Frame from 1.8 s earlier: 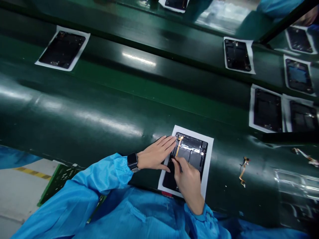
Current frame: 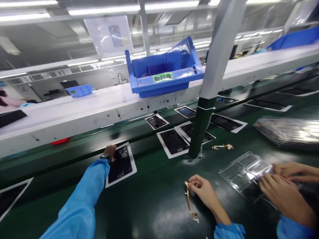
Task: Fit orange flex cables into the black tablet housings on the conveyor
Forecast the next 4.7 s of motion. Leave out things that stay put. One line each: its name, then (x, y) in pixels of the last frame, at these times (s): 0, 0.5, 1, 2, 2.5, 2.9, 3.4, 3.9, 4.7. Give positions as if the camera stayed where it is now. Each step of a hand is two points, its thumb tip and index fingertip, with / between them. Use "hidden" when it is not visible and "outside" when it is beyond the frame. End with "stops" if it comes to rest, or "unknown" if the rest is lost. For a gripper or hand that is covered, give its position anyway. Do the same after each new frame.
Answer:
black tablet housing on white sheet: (120, 165) (111, 166) stops
black tablet housing on white sheet: (173, 141) (171, 141) (164, 153) outside stops
orange flex cable: (189, 201) (177, 188) (166, 202) outside (139, 214) stops
left hand: (121, 147)/(120, 144) (176, 157)/(174, 152) (164, 170)/(164, 168) outside/(136, 234) (133, 235)/(136, 235) (136, 232)/(140, 229) (136, 236)/(139, 230) (134, 234)/(139, 229) (138, 238)/(142, 233)

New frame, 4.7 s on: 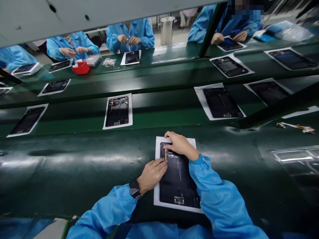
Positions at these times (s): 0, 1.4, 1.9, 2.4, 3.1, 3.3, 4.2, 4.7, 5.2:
black tablet housing on white sheet: (178, 175) (178, 175) (178, 175) (178, 175) (178, 175) (178, 175) (178, 175) (173, 164) (133, 109)
orange flex cable: (166, 154) (165, 157) (165, 157) (165, 157) (165, 158) (164, 156) (164, 160) (161, 151) (136, 124)
orange flex cable: (296, 127) (296, 127) (296, 127) (296, 127) (296, 127) (296, 127) (296, 127) (231, 150) (230, 160)
left hand: (165, 169)/(168, 167) (164, 181)/(167, 174) (160, 183)/(164, 173) (161, 185)/(164, 173) (161, 185)/(164, 174) (161, 184)/(164, 175) (161, 165)/(164, 158) (167, 136)/(166, 137) (140, 87)/(137, 85)
right hand: (165, 147)/(166, 139) (173, 167)/(170, 166) (167, 170)/(167, 170) (165, 171)/(164, 170) (164, 172)/(164, 171) (163, 171)/(163, 172) (183, 159)/(181, 156) (244, 152)/(248, 155) outside

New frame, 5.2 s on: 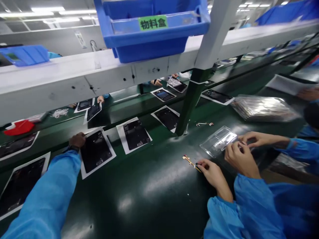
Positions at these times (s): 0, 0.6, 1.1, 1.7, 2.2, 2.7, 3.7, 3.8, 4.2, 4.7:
black tablet housing on white sheet: (96, 151) (89, 154) stops
black tablet housing on white sheet: (136, 134) (131, 135) (128, 137) (121, 141) (135, 224) (130, 229) (130, 229) (130, 229) (130, 229) (142, 216)
orange flex cable: (102, 166) (79, 151) stops
orange flex cable: (192, 163) (189, 161) (191, 163) (181, 162) (177, 170) (177, 193) (151, 216) (150, 218) (150, 219) (145, 204)
left hand: (92, 131)/(89, 130) (133, 149)/(133, 144) (129, 151)/(131, 149) (127, 154)/(129, 152) outside (177, 188)/(177, 193) (146, 217)/(150, 208) (145, 217)/(150, 208) (145, 216)/(149, 208) (132, 186)/(136, 184)
right hand: (232, 148)/(226, 156) (234, 153)/(232, 159) (235, 152)/(232, 160) (184, 161)/(182, 162) (177, 170)/(177, 170) (173, 186)/(178, 182) (155, 192)/(152, 188) (153, 194)/(151, 186) (151, 197)/(148, 191) (154, 196)/(153, 194)

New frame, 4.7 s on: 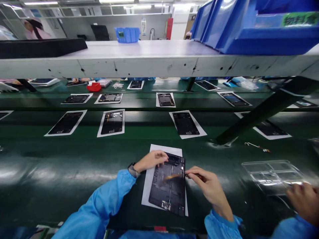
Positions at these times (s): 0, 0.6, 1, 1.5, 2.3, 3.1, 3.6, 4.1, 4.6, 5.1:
orange flex cable: (174, 177) (188, 176) (177, 177) (164, 167) (156, 161) (157, 164) (156, 163) (154, 143) (164, 143) (160, 143)
left hand: (168, 159)/(168, 160) (158, 149)/(157, 151) (155, 150)/(154, 151) (168, 178)/(166, 165) (156, 171)/(158, 170) (158, 174)/(159, 174) (158, 173)/(159, 171) (153, 148)/(165, 152) (162, 143)/(164, 144) (162, 145)/(162, 148)
right hand: (189, 174)/(185, 173) (198, 178)/(193, 178) (191, 176)/(187, 175) (166, 158)/(164, 159) (155, 156)/(154, 155) (156, 157)/(155, 157) (156, 156)/(156, 156) (162, 146)/(162, 143) (164, 147)/(162, 144) (168, 149)/(163, 143)

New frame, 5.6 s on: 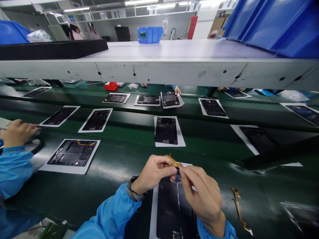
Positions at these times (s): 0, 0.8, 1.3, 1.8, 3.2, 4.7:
orange flex cable: (175, 163) (174, 166) (175, 169) (173, 172) (173, 170) (168, 164)
left hand: (179, 171)/(178, 170) (179, 175)/(177, 175) (178, 180)/(178, 179) (177, 187)/(176, 185) (176, 182)/(176, 179) (179, 178)/(178, 179)
right hand: (183, 172)/(179, 168) (188, 179)/(181, 174) (184, 179)/(182, 176) (183, 184)/(177, 181) (186, 186)/(177, 180) (182, 180)/(182, 180)

